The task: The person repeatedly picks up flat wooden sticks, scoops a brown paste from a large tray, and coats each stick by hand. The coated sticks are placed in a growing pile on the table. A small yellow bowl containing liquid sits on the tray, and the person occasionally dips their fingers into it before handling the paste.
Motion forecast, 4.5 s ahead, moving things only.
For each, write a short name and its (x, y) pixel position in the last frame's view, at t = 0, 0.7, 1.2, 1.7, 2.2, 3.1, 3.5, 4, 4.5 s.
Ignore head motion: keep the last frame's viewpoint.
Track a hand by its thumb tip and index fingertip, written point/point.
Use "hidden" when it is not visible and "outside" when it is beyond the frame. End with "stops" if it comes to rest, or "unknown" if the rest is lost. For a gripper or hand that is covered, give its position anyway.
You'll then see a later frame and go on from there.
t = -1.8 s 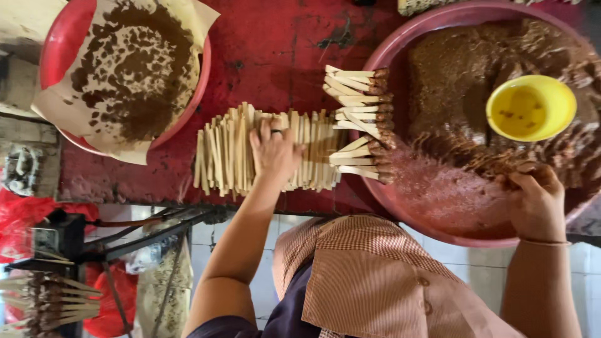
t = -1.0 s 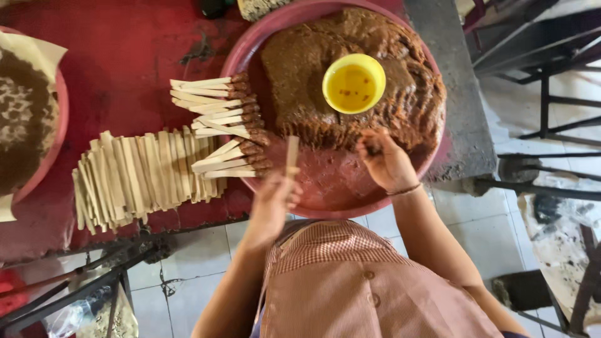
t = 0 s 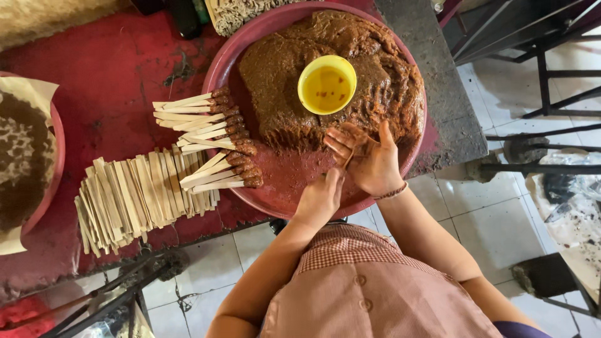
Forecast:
flat wooden stick: (345, 163) (351, 162) (346, 173) (297, 167) (261, 203) (242, 208) stops
flat wooden stick: hidden hidden hidden hidden hidden hidden hidden (299, 176) (346, 173)
left hand: (343, 181)/(341, 176) (346, 183)/(350, 174) (340, 184)/(344, 182) (294, 178)/(294, 171) (262, 217)/(259, 205) (147, 188)/(138, 194) (147, 189)/(135, 185) (294, 195)/(296, 184) (343, 173)/(347, 173)
right hand: (389, 122)/(345, 126) (385, 117)/(353, 117) (375, 115)/(361, 137) (328, 105)/(326, 74) (353, 157)/(349, 143) (370, 128)/(369, 128) (375, 119)/(374, 115) (365, 133)/(355, 136) (366, 129)/(354, 128)

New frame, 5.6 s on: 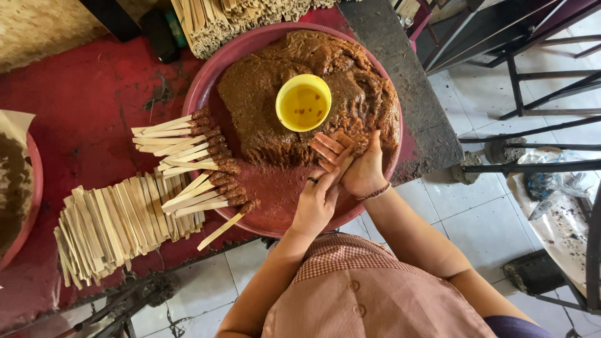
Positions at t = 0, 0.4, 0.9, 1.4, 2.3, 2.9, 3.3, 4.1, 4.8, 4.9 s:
flat wooden stick: (343, 169) (318, 164) (318, 161) (325, 176) (311, 174) (284, 184) (248, 224) (231, 231) stops
flat wooden stick: hidden hidden hidden hidden hidden hidden hidden hidden (187, 210) (260, 196)
left hand: (337, 184)/(339, 167) (315, 176)/(315, 162) (306, 178)/(309, 173) (325, 186)/(327, 188) (303, 188)/(306, 190) (279, 201)/(277, 187) (247, 235)/(252, 228) (113, 220)/(102, 224) (194, 213)/(220, 215) (260, 213)/(265, 210)
right hand: (379, 131)/(335, 132) (363, 130)/(341, 136) (364, 129)/(326, 141) (350, 121)/(329, 135) (333, 125)/(314, 140) (330, 143)/(332, 139) (336, 171)/(340, 162) (363, 131)/(362, 131) (330, 158)/(322, 160) (322, 165)/(316, 163)

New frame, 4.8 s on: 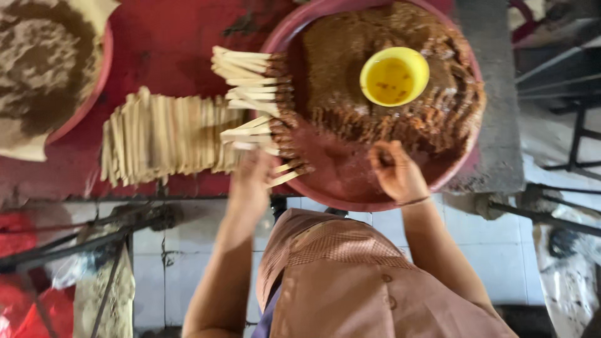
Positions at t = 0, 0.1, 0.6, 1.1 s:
flat wooden stick: (248, 147) (318, 157) (376, 185) (376, 173)
left hand: (255, 152)/(275, 163) (315, 174)/(317, 173) (369, 202)/(370, 187) (370, 185)/(374, 186)
right hand: (390, 144)/(381, 144) (380, 148)/(374, 144) (425, 145)/(392, 138) (395, 147)/(391, 130)

